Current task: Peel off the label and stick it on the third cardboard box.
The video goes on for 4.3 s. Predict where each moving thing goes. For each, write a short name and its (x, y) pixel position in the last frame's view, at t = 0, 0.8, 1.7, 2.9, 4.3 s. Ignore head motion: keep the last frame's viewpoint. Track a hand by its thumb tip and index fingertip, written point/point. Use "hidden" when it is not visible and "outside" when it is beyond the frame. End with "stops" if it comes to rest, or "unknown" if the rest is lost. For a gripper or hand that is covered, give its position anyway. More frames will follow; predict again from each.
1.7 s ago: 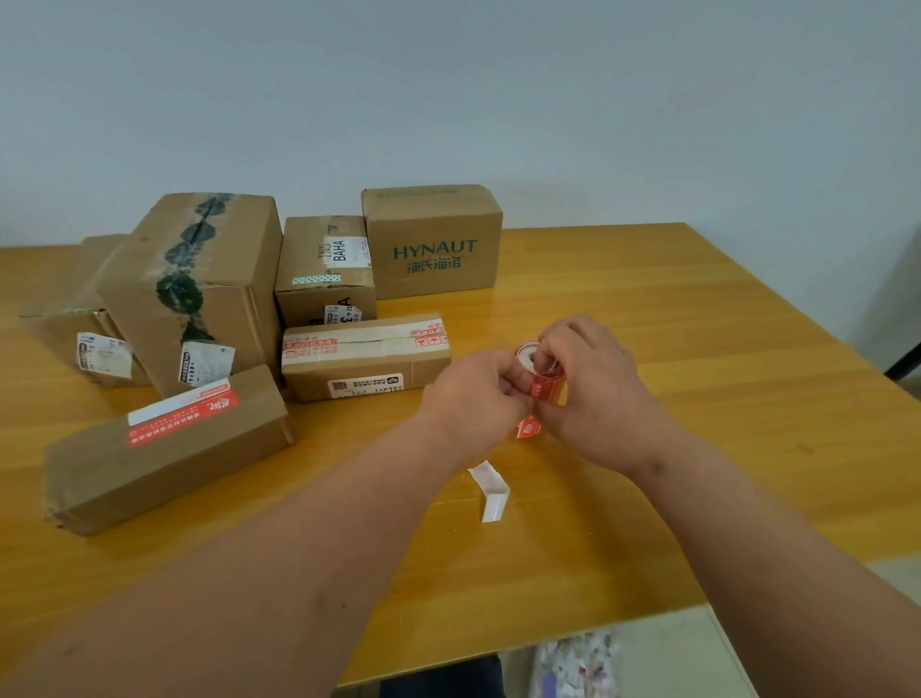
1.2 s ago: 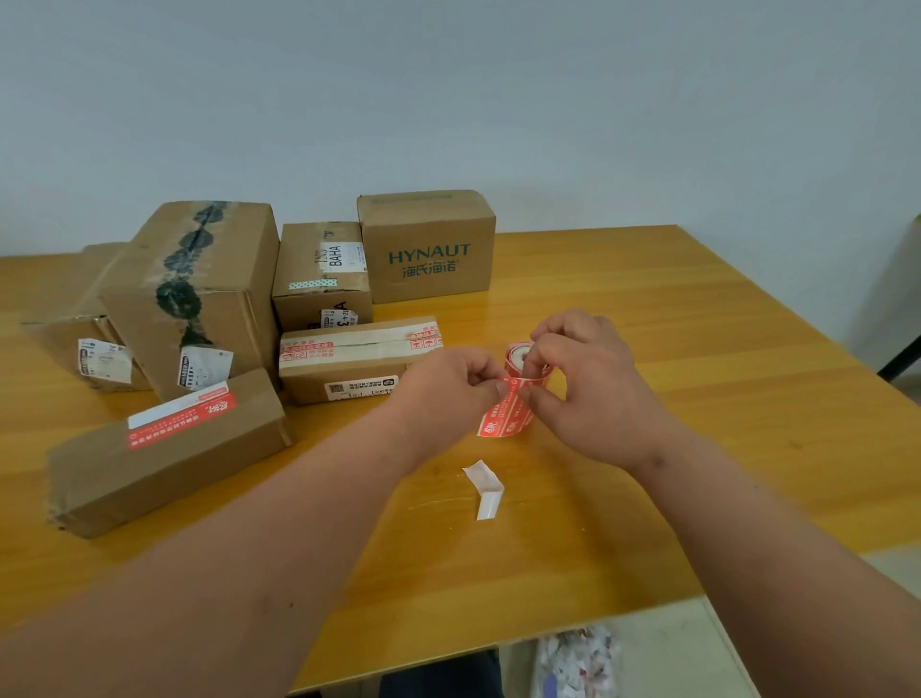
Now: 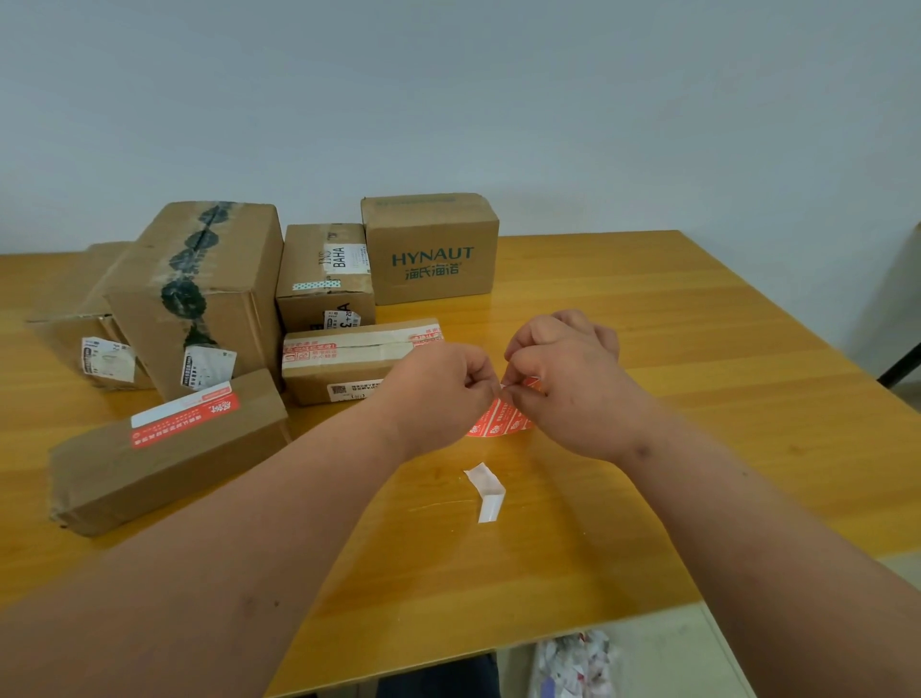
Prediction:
red label sticker: (486, 413) (485, 407) (483, 400) (482, 391) (479, 388)
left hand: (494, 380)/(489, 402) (496, 365)/(496, 386) (495, 370)/(492, 393) (490, 370)/(490, 379) (489, 384)/(493, 390)
right hand: (499, 384)/(499, 386) (499, 389)/(500, 378) (493, 404)/(510, 391) (479, 409)/(501, 398) (488, 407)/(493, 404)

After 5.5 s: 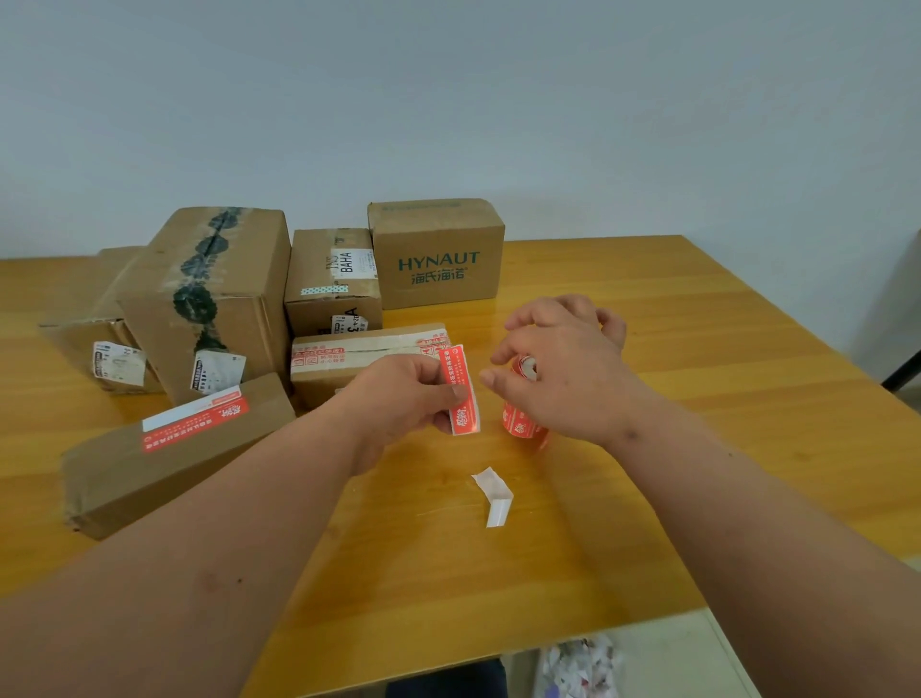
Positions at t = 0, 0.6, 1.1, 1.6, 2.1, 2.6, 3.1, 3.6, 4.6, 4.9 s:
red label sticker: (459, 390) (422, 389) (406, 414) (395, 414) (396, 396) (380, 406) (383, 405) (364, 438) (364, 410) (364, 400)
curled white backing strip: hidden hidden hidden hidden hidden hidden hidden (438, 406) (480, 459) (492, 475)
left hand: (466, 393)/(470, 399) (435, 395)/(433, 388) (409, 418)/(411, 421) (389, 440)/(392, 429) (390, 422)/(393, 428) (384, 435)/(389, 441) (383, 438)/(387, 439) (335, 447)/(347, 456) (373, 426)/(381, 436) (371, 419)/(380, 376)
right hand: (475, 371)/(489, 363) (433, 405)/(443, 418) (419, 404)/(419, 421) (389, 412)/(400, 432) (399, 412)/(407, 427) (395, 435)/(394, 445) (396, 432)/(404, 441) (466, 392)/(474, 411) (373, 425)/(385, 430) (389, 393)/(392, 412)

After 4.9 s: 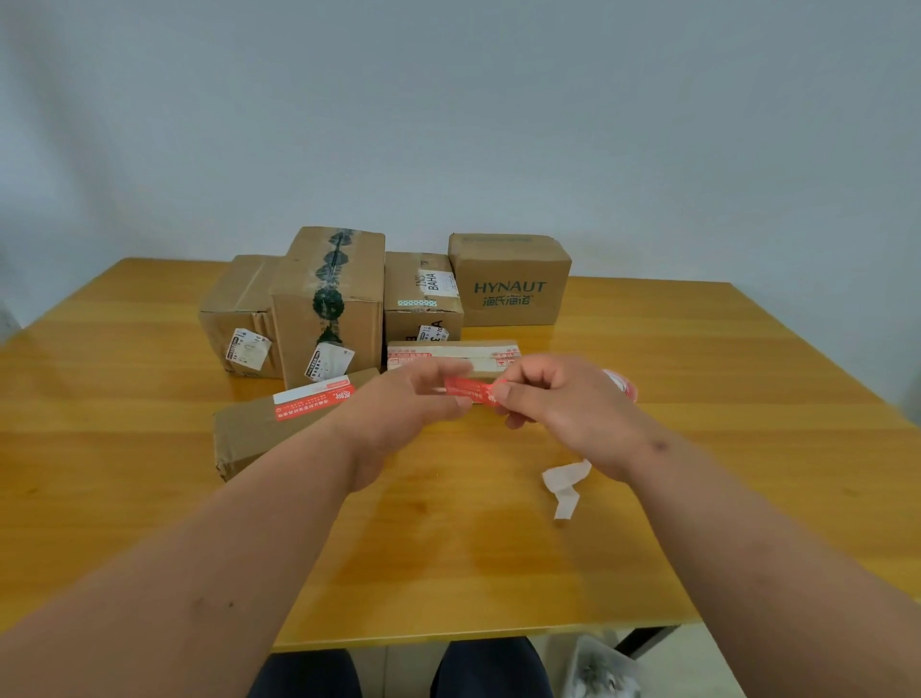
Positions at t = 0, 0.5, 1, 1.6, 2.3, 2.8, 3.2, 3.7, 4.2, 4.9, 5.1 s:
small flat cardboard box with printed tape: (453, 368) (453, 368) (453, 368) (453, 368) (453, 368) (453, 368) (464, 368) (465, 392) (459, 395) stops
red label sticker: (472, 390) (483, 406) (466, 373) (463, 348) (463, 349) (461, 358) (467, 359) (463, 376) (456, 386) (460, 387) (463, 390)
left hand: (472, 408)/(477, 375) (465, 410)/(474, 410) (452, 368)/(446, 382) (443, 343)/(442, 315) (439, 339)/(437, 316) (437, 343)/(435, 317) (441, 350)/(445, 326) (474, 366)/(454, 361) (427, 375)/(450, 350) (447, 367)/(448, 357) (430, 369)/(447, 360)
right hand: (494, 385)/(494, 402) (487, 388)/(493, 361) (486, 357)/(482, 362) (487, 335)/(496, 307) (486, 338)/(481, 326) (481, 345)/(478, 336) (482, 348)/(488, 338) (481, 361)/(490, 359) (477, 377)/(494, 377) (483, 368)/(484, 366) (504, 366)/(485, 363)

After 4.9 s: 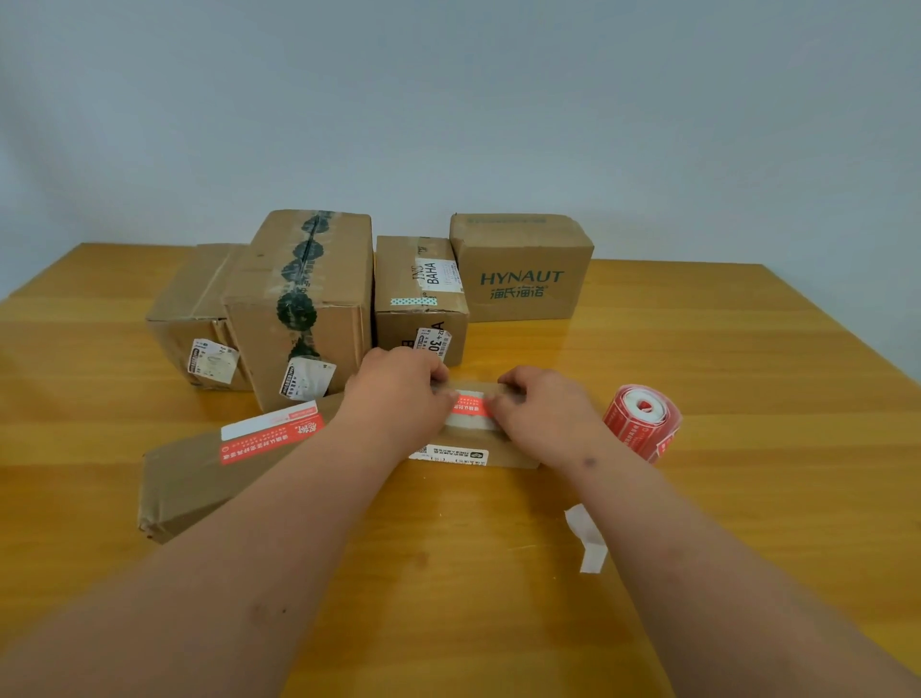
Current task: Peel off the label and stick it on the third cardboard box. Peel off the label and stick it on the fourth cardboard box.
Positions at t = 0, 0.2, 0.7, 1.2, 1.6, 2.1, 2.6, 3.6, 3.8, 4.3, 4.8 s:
roll of red labels: (640, 423) (640, 423) (640, 423) (640, 423) (640, 423) (640, 423) (640, 423) (641, 434) (639, 434) (636, 445) (638, 442)
small flat cardboard box with printed tape: (463, 426) (463, 426) (463, 429) (466, 434) (473, 462) (472, 447) (505, 486) stops
red label sticker: hidden hidden hidden hidden hidden hidden hidden (629, 465) (615, 460) (607, 466) (601, 457)
left hand: (451, 383)/(451, 368) (430, 385)/(450, 371) (433, 395)/(448, 371) (442, 437)/(467, 377) (457, 415)/(465, 407) (477, 385)/(433, 409) (528, 376)/(525, 365) (629, 427)/(624, 438) (620, 428)/(629, 432) (611, 418)/(617, 439) (605, 415)/(610, 433)
right hand: (493, 383)/(494, 377) (518, 380)/(495, 374) (508, 404)/(492, 369) (487, 436)/(488, 373) (492, 433)/(521, 393) (492, 359)/(509, 377) (658, 402)/(598, 370) (652, 441)/(648, 433) (638, 439)/(638, 438) (624, 441)/(620, 437) (627, 442)/(628, 446)

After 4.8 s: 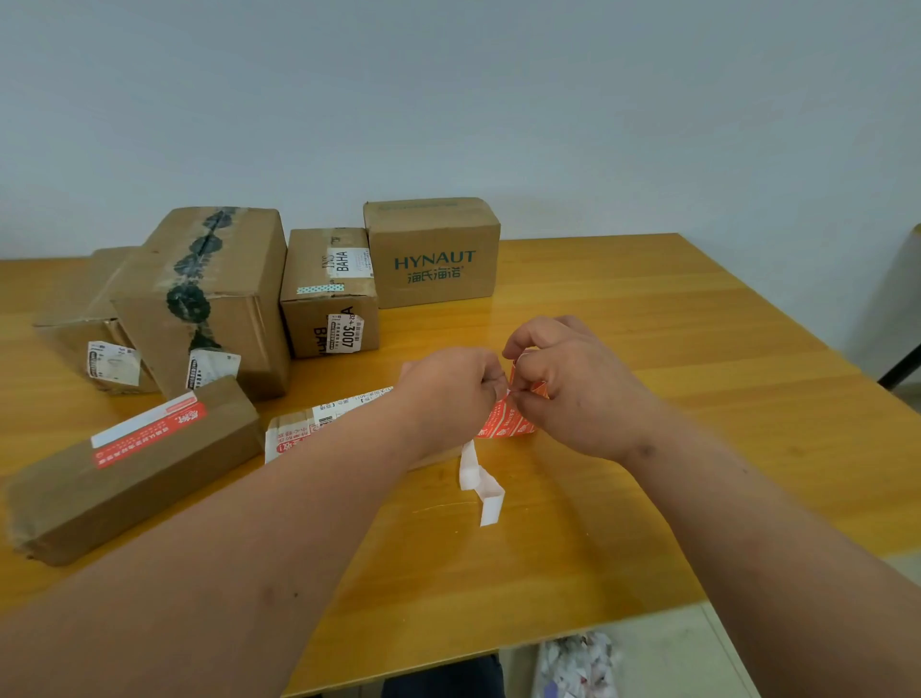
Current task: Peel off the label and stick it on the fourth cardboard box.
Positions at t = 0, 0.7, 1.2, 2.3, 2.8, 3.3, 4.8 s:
roll of red labels: (528, 399) (522, 394) (520, 396) (528, 392) (527, 394) (524, 395) (464, 434)
red label sticker: (494, 416) (491, 404) (489, 401) (494, 390) (503, 389) (496, 376) (439, 384)
left hand: (497, 377)/(500, 393) (509, 371)/(507, 378) (500, 375)/(487, 392) (501, 373)/(496, 386) (507, 396)/(498, 404) (499, 377)/(493, 388) (444, 396)/(448, 409)
right hand: (516, 400)/(517, 403) (507, 388)/(509, 385) (502, 396)/(510, 395) (496, 404)/(509, 395) (492, 408)/(500, 396) (501, 395)/(505, 396) (451, 378)/(460, 393)

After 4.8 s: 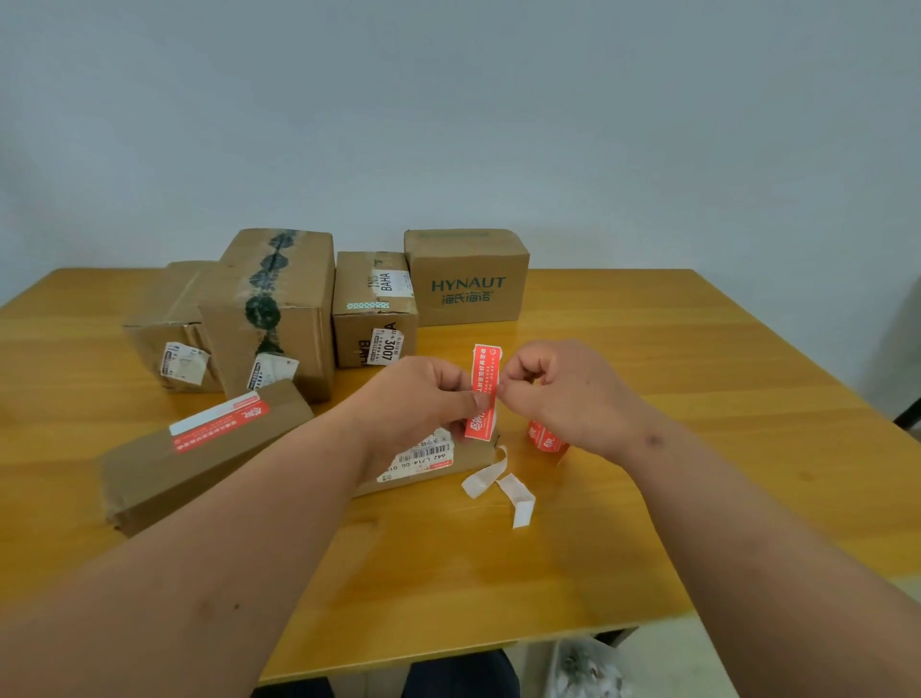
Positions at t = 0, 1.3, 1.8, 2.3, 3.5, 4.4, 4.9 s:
red label sticker: (484, 391) (450, 408) (447, 413) (451, 412) (449, 401) (424, 381) (433, 366)
white backing strip: hidden hidden hidden hidden (449, 424) (525, 507) (525, 507)
left hand: (488, 402)/(491, 414) (453, 391)/(456, 410) (452, 395)/(451, 414) (443, 403)/(444, 418) (425, 406)/(431, 422) (414, 391)/(419, 399) (379, 367)/(382, 298)
right hand: (494, 386)/(502, 400) (456, 391)/(460, 411) (451, 403)/(454, 423) (453, 409)/(468, 423) (470, 409)/(475, 419) (436, 431)/(425, 402) (459, 342)/(456, 363)

